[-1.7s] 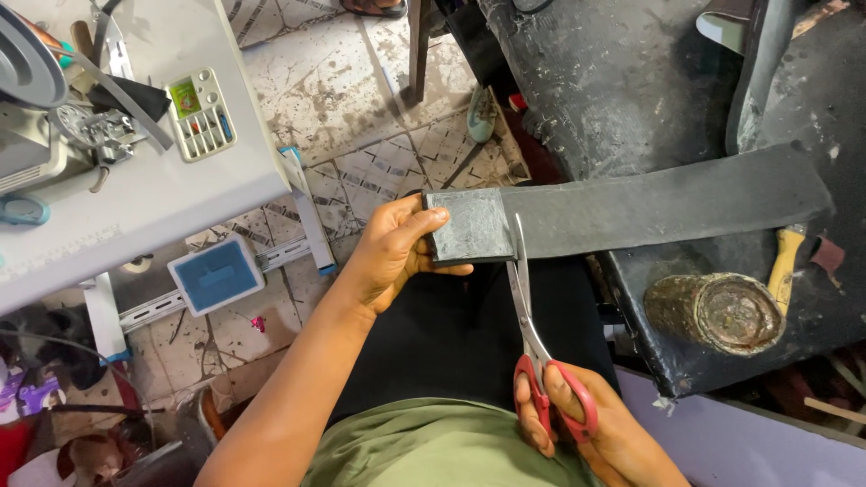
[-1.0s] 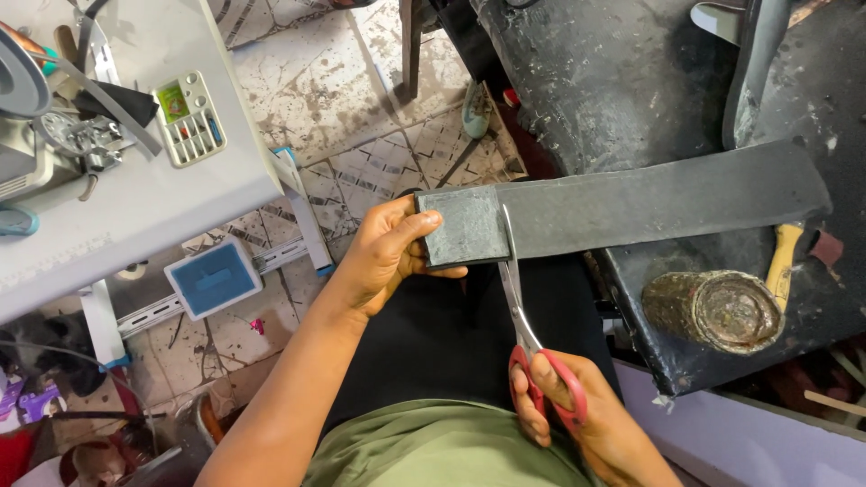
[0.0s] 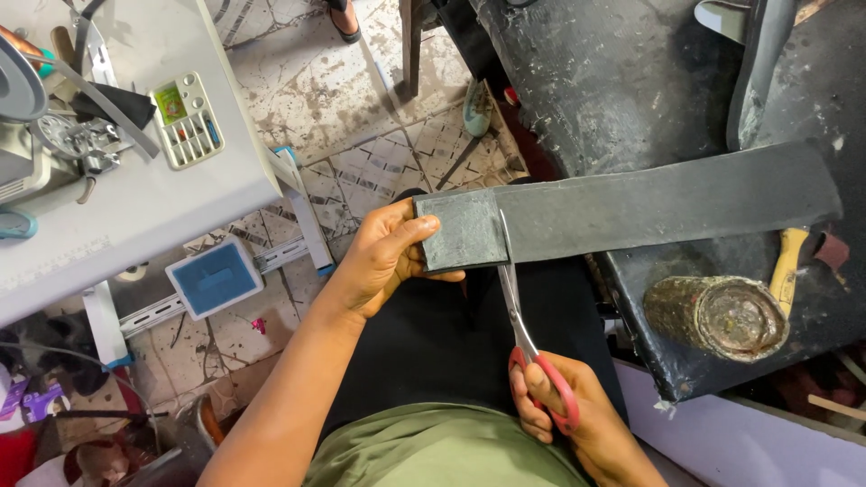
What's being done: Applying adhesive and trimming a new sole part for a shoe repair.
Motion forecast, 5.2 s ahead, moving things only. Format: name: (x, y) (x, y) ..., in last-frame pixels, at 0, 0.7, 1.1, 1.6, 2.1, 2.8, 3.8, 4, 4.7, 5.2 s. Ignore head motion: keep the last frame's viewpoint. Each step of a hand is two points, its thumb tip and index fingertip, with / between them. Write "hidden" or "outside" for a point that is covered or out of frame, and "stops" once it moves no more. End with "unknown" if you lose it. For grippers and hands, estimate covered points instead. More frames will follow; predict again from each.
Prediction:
red-handled scissors: (524, 341) (519, 336) (519, 340) (517, 334) (517, 337) (520, 324) (524, 322) (524, 320) stops
long black rubber strip: (663, 203) (665, 203) (664, 203) (667, 203) (669, 203) (670, 204) (675, 206) (676, 208) (686, 205) (686, 205)
left hand: (433, 218)/(456, 213) (432, 218)/(455, 214) (432, 219)/(455, 215) (434, 220)/(456, 215) (434, 219)/(457, 215) (439, 227)/(461, 220) (442, 229)/(464, 221) stops
right hand: (524, 367)/(517, 389) (522, 354)/(504, 391) (524, 359)/(499, 395) (518, 352)/(508, 389) (512, 357)/(519, 395) (519, 337)/(518, 381) (538, 331)/(508, 375) (538, 328)/(506, 374) (522, 333)/(521, 377) (513, 340)/(528, 376)

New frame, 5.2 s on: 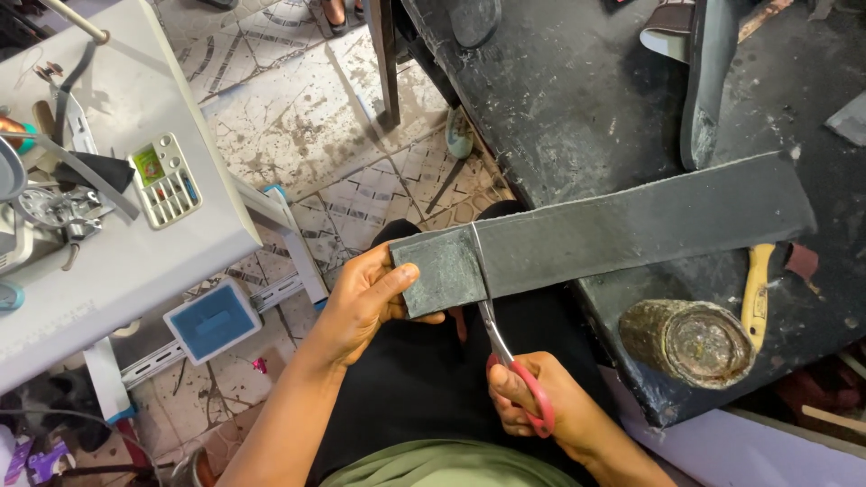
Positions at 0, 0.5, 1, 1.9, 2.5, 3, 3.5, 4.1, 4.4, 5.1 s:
red-handled scissors: (498, 344) (498, 345) (508, 341) (503, 345) (513, 340) (511, 341) (508, 350) (519, 340) (514, 339) (506, 342)
long black rubber strip: (641, 225) (642, 224) (649, 228) (651, 222) (657, 231) (655, 229) (662, 241) stops
scuffed gray square heel piece: (438, 271) (439, 270) (450, 275) (444, 274) (453, 280) (450, 281) (452, 286) (458, 286) (453, 288) (450, 288)
left hand: (414, 266)/(437, 251) (412, 264)/(436, 251) (424, 270)/(446, 252) (422, 270)/(443, 249) (429, 281)/(447, 255) (425, 281)/(444, 258) (425, 282)/(446, 259) (434, 288)/(453, 261) (429, 286)/(448, 263) (423, 285)/(445, 268)
right hand: (492, 370)/(512, 403) (490, 367)/(517, 400) (511, 359)/(495, 395) (488, 364)/(527, 397) (513, 367)/(494, 377) (493, 370)/(528, 405) (485, 370)/(513, 402) (499, 370)/(513, 402) (489, 373)/(525, 396) (497, 382)/(521, 402)

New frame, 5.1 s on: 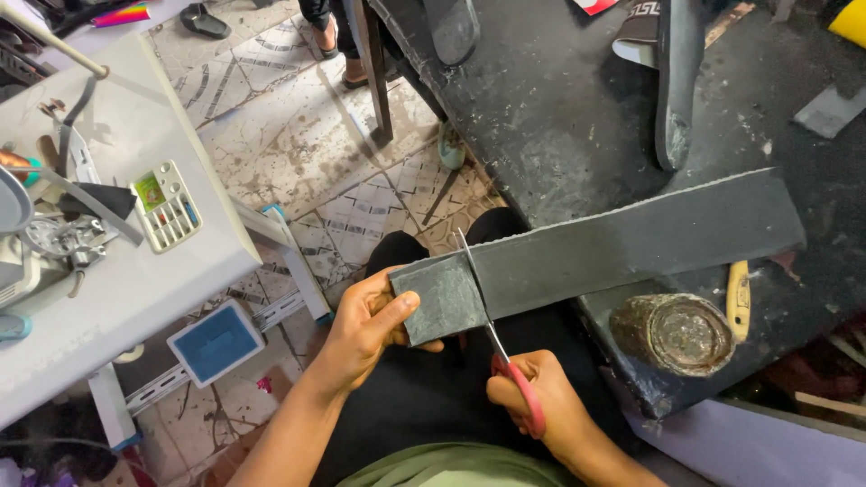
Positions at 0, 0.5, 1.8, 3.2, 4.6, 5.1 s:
red-handled scissors: (498, 349) (507, 351) (512, 366) (511, 357) (515, 356) (517, 351)
long black rubber strip: (636, 242) (635, 248) (646, 262) (652, 262) (658, 260) (661, 262)
scuffed gray square heel piece: (440, 298) (443, 307) (451, 316) (451, 314) (456, 313) (459, 319)
left hand: (414, 295)/(435, 279) (418, 304)/(440, 285) (426, 316)/(446, 292) (425, 310)/(447, 295) (430, 307)/(451, 291) (434, 318)/(452, 293)
right hand: (490, 389)/(514, 408) (521, 409)/(500, 422) (501, 401)/(508, 424) (505, 403)/(508, 417) (501, 384)/(533, 413) (508, 384)/(503, 406)

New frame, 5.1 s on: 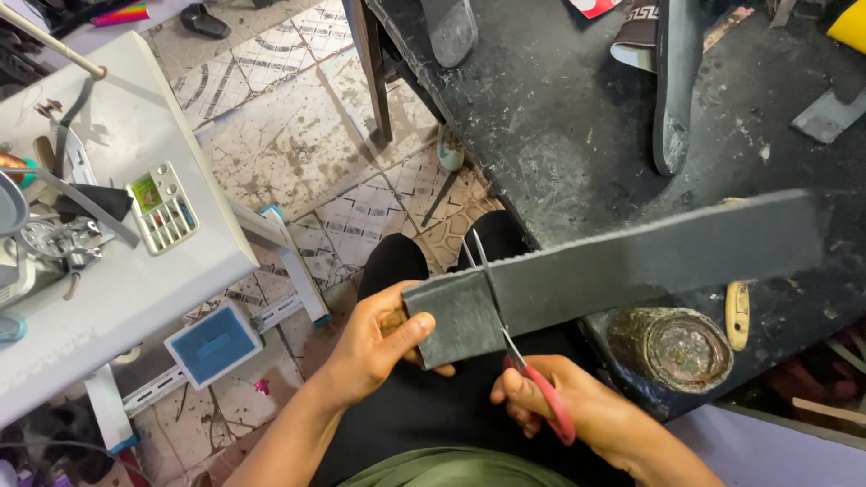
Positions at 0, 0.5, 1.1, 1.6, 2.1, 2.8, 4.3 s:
red-handled scissors: (511, 349) (507, 352) (509, 341) (507, 338) (507, 332) (511, 315) outside
long black rubber strip: (652, 260) (653, 263) (645, 253) (649, 254) (654, 261) (644, 258) outside
scuffed gray square heel piece: (453, 318) (449, 317) (451, 316) (449, 314) (450, 316) (447, 316) (447, 241)
left hand: (428, 317)/(446, 292) (425, 314)/(446, 293) (427, 313)/(448, 293) (422, 310)/(444, 293) (427, 315)/(448, 298) (421, 309)/(446, 295) (401, 248)/(442, 231)
right hand: (503, 382)/(498, 404) (487, 379)/(526, 407) (497, 370)/(506, 398) (487, 367)/(529, 390) (494, 356)/(511, 388) (487, 377)/(495, 370) outside

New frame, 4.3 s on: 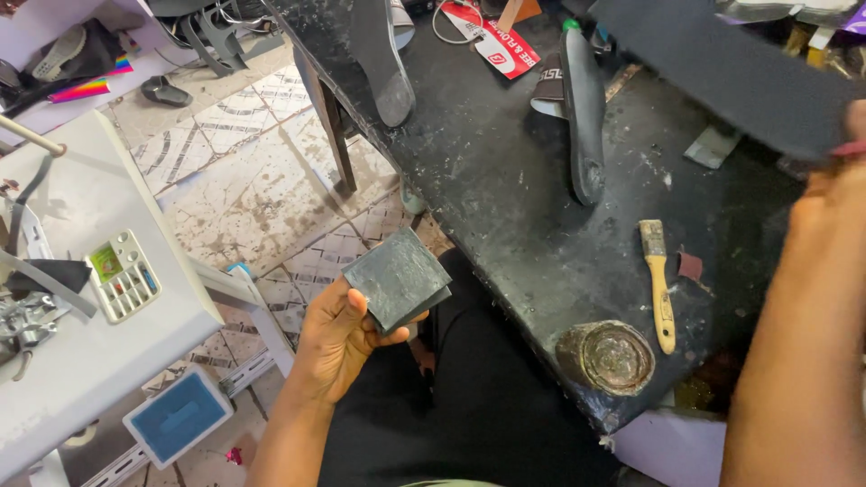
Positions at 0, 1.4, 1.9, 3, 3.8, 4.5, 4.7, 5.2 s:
red-handled scissors: (850, 149) (729, 138) stops
long black rubber strip: (731, 74) (652, 82) stops
scuffed gray square heel piece: (396, 276) (392, 343) (475, 42) (455, 93) stops
smooth black rubber square: (417, 306) (389, 392) (320, 340) (382, 316) (519, 373) (469, 303) (504, 327) (540, 362)
crusty glue can with flip lid: (606, 357) (606, 357) (606, 357) (606, 357) (606, 357) (606, 357) (606, 357) (574, 341)
left hand: (351, 287)/(391, 267) (295, 329)/(412, 296) (228, 336)/(323, 292) (283, 273)/(420, 249) (516, 381)/(521, 341) (484, 304)/(473, 272) (542, 353)/(519, 282) (597, 383)/(550, 310)
right hand: (810, 124)/(833, 125) (385, 420)/(343, 308) (467, 109)/(470, 5) (509, 338)/(514, 283) (557, 351)/(556, 332) (684, 320)/(684, 309) (668, 355)/(650, 328) (605, 379)/(607, 367)

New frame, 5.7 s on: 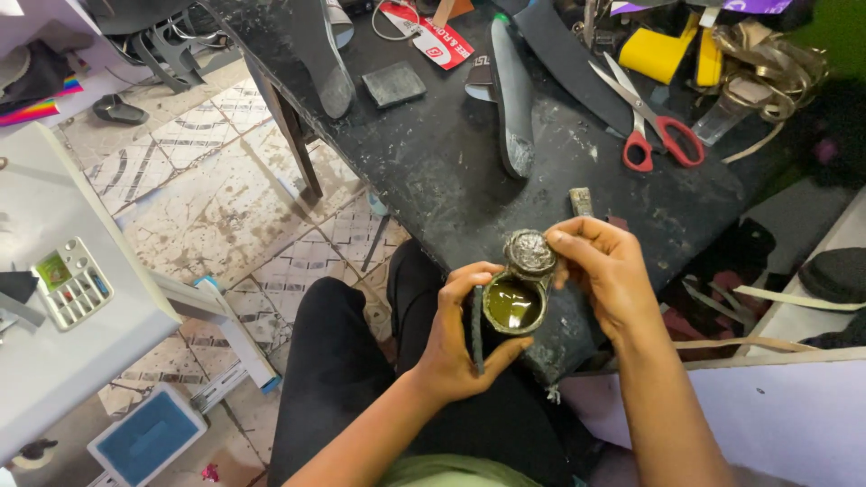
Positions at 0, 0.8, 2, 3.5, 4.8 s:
smooth black rubber square: (476, 329) (491, 296) (487, 300) (461, 300) (437, 280)
wooden-handled brush: (582, 207) (626, 235) (542, 241) (626, 262) hidden
crusty glue can with flip lid: (514, 303) (521, 269) (521, 272) (529, 269) (529, 269)
left hand: (527, 341)/(487, 276) (542, 303)/(488, 245) (525, 306)/(490, 249) (521, 325)/(466, 247) (410, 306)/(446, 226)
right hand: (554, 236)/(545, 234) (637, 244)/(645, 257) (521, 247)/(532, 244) (693, 228)/(666, 254) (840, 188)/(822, 196)

